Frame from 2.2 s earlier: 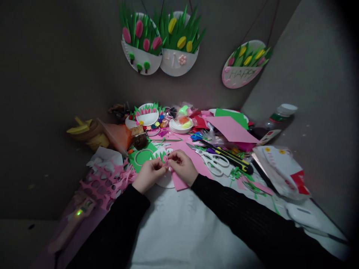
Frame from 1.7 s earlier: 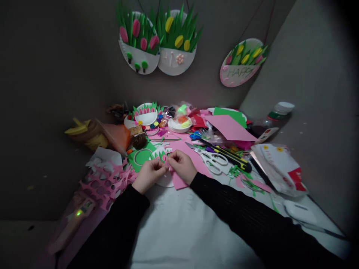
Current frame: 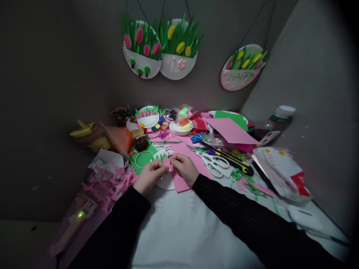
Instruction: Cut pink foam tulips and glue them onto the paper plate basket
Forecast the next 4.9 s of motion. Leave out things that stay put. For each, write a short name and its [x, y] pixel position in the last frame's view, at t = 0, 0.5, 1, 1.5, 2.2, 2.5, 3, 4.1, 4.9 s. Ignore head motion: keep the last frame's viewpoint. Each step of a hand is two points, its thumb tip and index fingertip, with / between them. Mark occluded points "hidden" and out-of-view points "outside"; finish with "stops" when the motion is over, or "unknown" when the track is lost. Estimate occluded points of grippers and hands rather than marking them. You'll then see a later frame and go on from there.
right hand: [170, 160]/[172, 164] [169, 161]/[172, 166] [169, 162]/[172, 166] [167, 163]/[171, 166] [169, 163]/[170, 160] [169, 163]/[170, 163] [168, 162]/[171, 163] [171, 158]/[177, 157] [172, 157]/[177, 157]

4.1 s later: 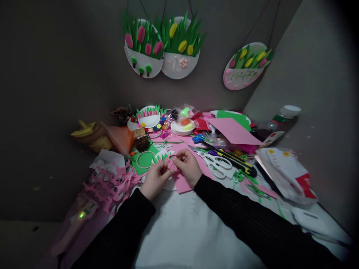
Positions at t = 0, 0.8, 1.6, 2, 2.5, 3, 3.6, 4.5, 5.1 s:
left hand: [175, 170]/[168, 174] [175, 168]/[172, 167] [170, 166]/[171, 165] [175, 170]/[170, 161] [173, 168]/[171, 161] [172, 168]/[171, 160] [174, 168]/[174, 162] [174, 167]/[174, 171] [170, 165]/[171, 169]

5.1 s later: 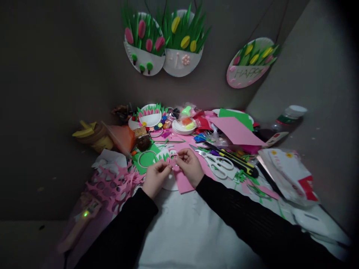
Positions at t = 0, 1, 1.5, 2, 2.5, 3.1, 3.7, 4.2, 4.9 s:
thin roll of tape: [148, 159] [146, 159] [142, 153] [161, 155] [166, 158] [162, 167] [142, 162] [146, 161] [146, 161]
pink foam tulip piece: [174, 164] [172, 168] [167, 178] stops
left hand: [172, 166]/[173, 169] [146, 169]/[147, 171] [142, 159]/[142, 161] [159, 163]/[157, 166] [165, 168]/[164, 171] [168, 168]/[171, 171] [152, 161]/[156, 164] [164, 170]/[164, 166] [169, 179]/[166, 177]
right hand: [176, 158]/[180, 155] [172, 161]/[176, 159] [168, 173]/[165, 167] [173, 163]/[172, 159] [174, 162]/[174, 161] [176, 165]/[170, 165] [174, 168]/[170, 173] [171, 177]/[165, 166] [170, 178]/[165, 166]

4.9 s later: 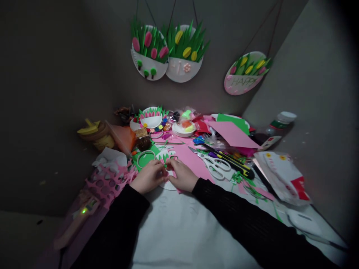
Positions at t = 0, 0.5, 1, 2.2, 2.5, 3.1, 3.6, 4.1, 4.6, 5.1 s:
left hand: [169, 178]/[166, 177] [161, 164]/[161, 167] [169, 166]/[169, 165] [167, 167]/[167, 171] [169, 167]/[169, 171] [167, 164]/[167, 168] [169, 166]/[170, 171] stops
right hand: [170, 177]/[165, 166] [172, 163]/[171, 160] [173, 162]/[176, 158] [171, 164]/[174, 167] [172, 164]/[173, 167] [170, 161]/[170, 163] [171, 162]/[174, 167] [172, 167]/[169, 167] [172, 166]/[169, 169] [175, 164]/[173, 167]

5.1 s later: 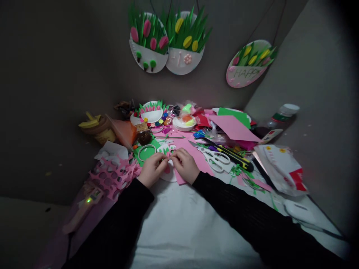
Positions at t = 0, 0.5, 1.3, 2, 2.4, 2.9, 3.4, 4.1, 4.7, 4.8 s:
pink foam tulip piece: [167, 170] [167, 170] [167, 170] [168, 168] [168, 162] [169, 160] stops
small pink foam petal: [169, 156] [167, 155] [168, 156] [160, 155] stops
left hand: [168, 159]/[169, 162] [165, 157]/[164, 161] [167, 157]/[166, 161] [162, 154]/[160, 158] [164, 155]/[162, 159] [167, 159]/[163, 165] stops
right hand: [175, 156]/[172, 159] [173, 155]/[173, 151] [169, 156]/[171, 158] [167, 168]/[168, 164] [169, 159]/[170, 161] [171, 157]/[168, 156] stops

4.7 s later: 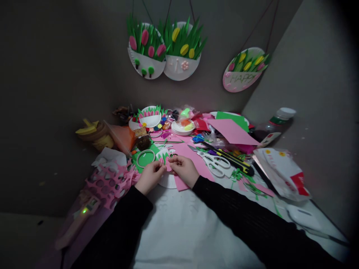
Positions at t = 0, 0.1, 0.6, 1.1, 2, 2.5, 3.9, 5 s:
thin roll of tape: [146, 158] [146, 158] [146, 158] [146, 158] [146, 158] [146, 158] [146, 155] [165, 160]
pink foam tulip piece: [168, 165] [168, 165] [168, 168] [168, 164] [167, 164] [167, 169] [166, 178] [166, 178]
small pink foam petal: [162, 161] [162, 161] [162, 163] [165, 165] [163, 162] hidden hidden [179, 167]
left hand: [167, 167]/[163, 173] [167, 167]/[163, 172] [166, 165]/[165, 171] [170, 166]/[166, 172] [167, 167]/[164, 172] [170, 171]/[166, 174] [150, 161]/[150, 164] [167, 168]/[166, 170]
right hand: [169, 165]/[168, 162] [169, 165]/[168, 162] [168, 166]/[168, 163] [169, 164]/[170, 161] [170, 167]/[169, 165] [168, 168]/[170, 167] [171, 166]/[171, 170] [172, 164]/[170, 165]

